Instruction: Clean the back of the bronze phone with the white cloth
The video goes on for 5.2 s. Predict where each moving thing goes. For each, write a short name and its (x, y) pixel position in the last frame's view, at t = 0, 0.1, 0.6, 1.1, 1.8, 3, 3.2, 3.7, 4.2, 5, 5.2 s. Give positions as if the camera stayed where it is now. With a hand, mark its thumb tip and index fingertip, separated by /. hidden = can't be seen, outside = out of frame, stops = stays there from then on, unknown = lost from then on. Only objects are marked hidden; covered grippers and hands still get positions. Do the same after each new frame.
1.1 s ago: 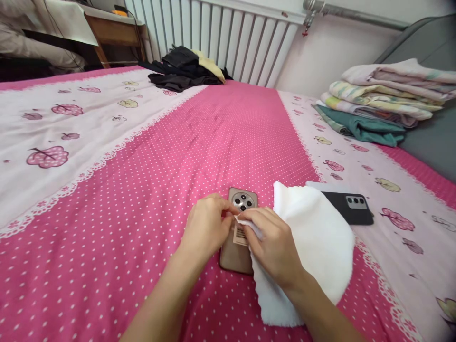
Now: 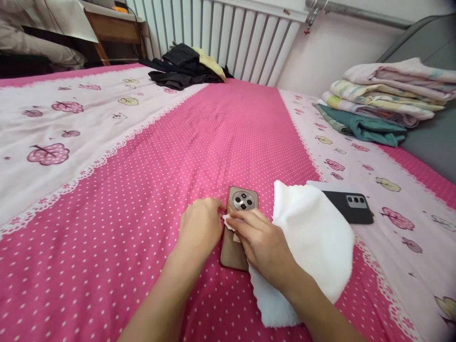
right hand: (241, 229)/(225, 222) (239, 233)/(223, 228) (242, 264)/(222, 276) (266, 269)/(249, 287) (265, 218)/(252, 216) (246, 227)/(232, 225) (250, 223)/(237, 221) stops

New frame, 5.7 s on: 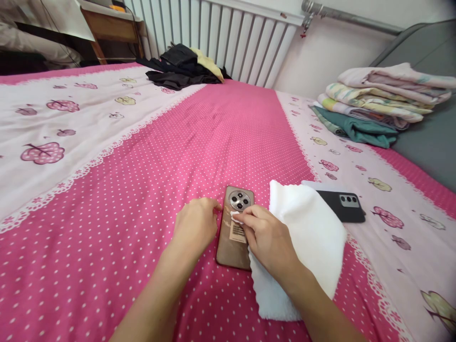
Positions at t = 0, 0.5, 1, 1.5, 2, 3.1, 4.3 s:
white cleaning cloth: (305, 245) (305, 245) (305, 245) (305, 245) (304, 245) (310, 245) (312, 252)
left hand: (211, 214)/(220, 211) (211, 214)/(220, 211) (210, 215)/(221, 211) (211, 214)/(220, 210) (210, 215)/(220, 210) (213, 199)/(216, 194) (208, 273)/(210, 238)
right hand: (246, 221)/(233, 218) (246, 221)/(233, 219) (246, 222)/(233, 218) (246, 222)/(233, 219) (246, 222)/(233, 219) (246, 225)/(235, 217) (262, 265)/(257, 253)

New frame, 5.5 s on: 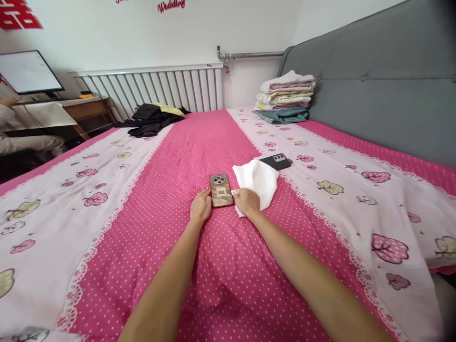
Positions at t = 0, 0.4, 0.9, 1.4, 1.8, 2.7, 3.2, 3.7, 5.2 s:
white cleaning cloth: (257, 182) (258, 181) (257, 182) (256, 184) (255, 183) (252, 183) (250, 185) (248, 192) (252, 189)
bronze phone: (221, 190) (221, 190) (222, 198) (223, 218) (221, 221) stops
left hand: (207, 196)/(211, 190) (209, 190)/(211, 184) (212, 199)/(214, 192) (212, 224)/(208, 211) (221, 247)/(209, 219) stops
right hand: (236, 193)/(235, 195) (234, 187)/(232, 187) (235, 194)/(235, 198) (239, 206)/(236, 207) (237, 201)/(232, 199) (215, 196)/(213, 197) (211, 198)/(210, 201) (213, 212)/(209, 214) (231, 201)/(229, 202)

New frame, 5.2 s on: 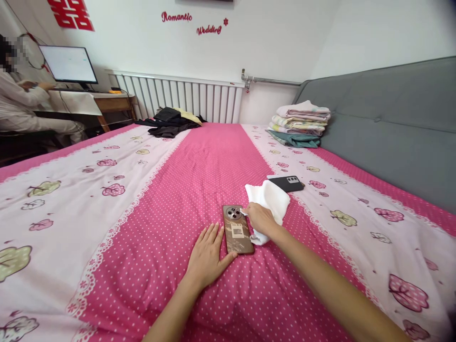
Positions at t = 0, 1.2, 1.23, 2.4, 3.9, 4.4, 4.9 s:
white cleaning cloth: (269, 204) (269, 209) (269, 209) (272, 213) (271, 215) (271, 213) (270, 210)
right hand: (247, 212)/(244, 213) (228, 218)/(226, 219) (227, 217)/(225, 218) (247, 225)/(245, 227) (240, 231)/(237, 231) (248, 218)/(246, 220) (242, 206)/(243, 209)

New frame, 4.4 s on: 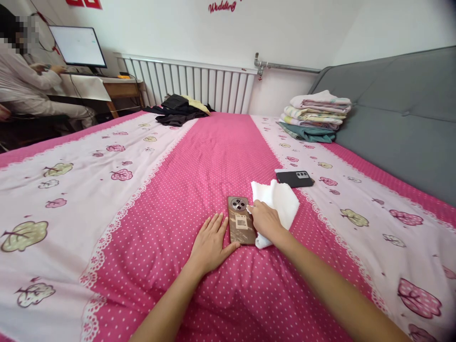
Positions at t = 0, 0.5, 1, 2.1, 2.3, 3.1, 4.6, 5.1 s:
white cleaning cloth: (276, 206) (275, 204) (277, 206) (278, 211) (277, 209) (279, 213) stops
right hand: (252, 210)/(250, 212) (246, 197)/(247, 201) (252, 212)/(248, 211) (244, 219)/(238, 220) (235, 213)/(230, 213) (241, 229)/(232, 228) (250, 221)/(246, 220) (243, 241)/(237, 240)

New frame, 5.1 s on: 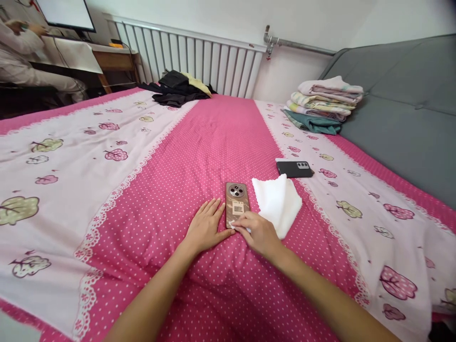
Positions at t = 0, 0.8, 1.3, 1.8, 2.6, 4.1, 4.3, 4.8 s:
right hand: (237, 226)/(231, 224) (248, 188)/(245, 188) (246, 190)/(244, 189) (251, 213)/(248, 212) (231, 201)/(229, 200) (249, 190)/(246, 190) (247, 189)/(244, 189) (232, 182)/(228, 182)

